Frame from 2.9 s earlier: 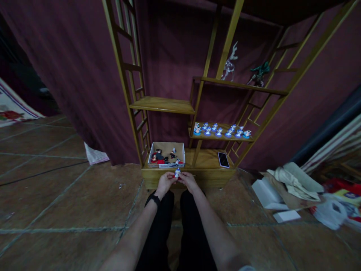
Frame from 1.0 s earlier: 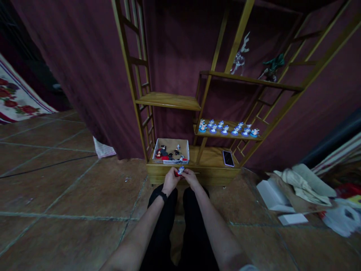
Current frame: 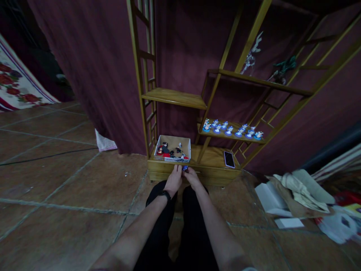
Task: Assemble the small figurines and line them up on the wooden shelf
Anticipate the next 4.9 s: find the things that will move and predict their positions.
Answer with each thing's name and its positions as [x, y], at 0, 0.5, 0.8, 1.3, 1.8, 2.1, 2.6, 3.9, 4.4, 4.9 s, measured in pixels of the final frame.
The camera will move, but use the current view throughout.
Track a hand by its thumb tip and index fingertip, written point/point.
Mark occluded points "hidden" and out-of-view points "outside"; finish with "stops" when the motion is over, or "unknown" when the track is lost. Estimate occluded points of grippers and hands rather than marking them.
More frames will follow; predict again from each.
left hand: [181, 175]/[184, 170] [182, 174]/[188, 168] [182, 174]/[189, 168] [183, 170]/[185, 165] [184, 168]/[183, 169] [183, 166]/[184, 167] [185, 169]/[185, 165] [184, 166]/[185, 165] stops
right hand: [181, 172]/[181, 170] [185, 170]/[184, 164] [187, 170]/[185, 164] [188, 164]/[184, 165] [185, 164]/[182, 167] [184, 165]/[182, 167] [187, 165]/[185, 166] [184, 166]/[183, 167] [184, 168]/[184, 168] [185, 165]/[182, 167]

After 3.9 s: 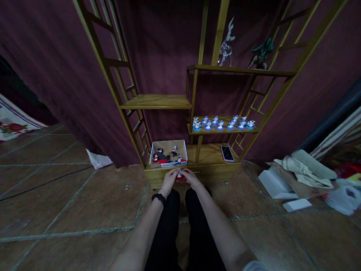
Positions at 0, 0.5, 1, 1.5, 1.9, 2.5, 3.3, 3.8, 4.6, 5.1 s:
left hand: [179, 170]/[181, 169] [178, 171]/[180, 170] [177, 170]/[179, 173] [178, 171]/[180, 174] [177, 171]/[179, 174] [179, 173]/[181, 174] [179, 174]/[181, 174] [179, 174]/[181, 174] [179, 177]/[180, 179] [179, 179]/[179, 180]
right hand: [180, 171]/[180, 172] [180, 173]/[180, 173] [181, 170]/[179, 172] [179, 171]/[179, 174] [179, 173]/[178, 174] [178, 172]/[177, 175] [178, 176]/[177, 176] [179, 173]/[178, 177] [178, 180]/[179, 182] [179, 180]/[179, 183]

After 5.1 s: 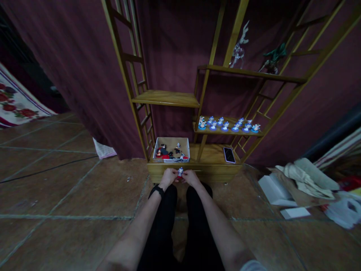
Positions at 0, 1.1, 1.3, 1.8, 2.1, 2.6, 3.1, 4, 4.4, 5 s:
left hand: [181, 175]/[181, 176] [181, 171]/[182, 168] [181, 171]/[182, 168] [181, 170]/[180, 172] [181, 174]/[181, 176] [179, 172]/[182, 173] [180, 173]/[178, 169] [181, 174]/[181, 169] stops
right hand: [181, 176]/[181, 178] [184, 168]/[183, 168] [184, 168]/[183, 169] [182, 171]/[181, 174] [180, 175]/[179, 177] [182, 173]/[180, 175] [181, 169]/[179, 169] [180, 172]/[179, 168] [181, 170]/[179, 167] [185, 166]/[183, 166]

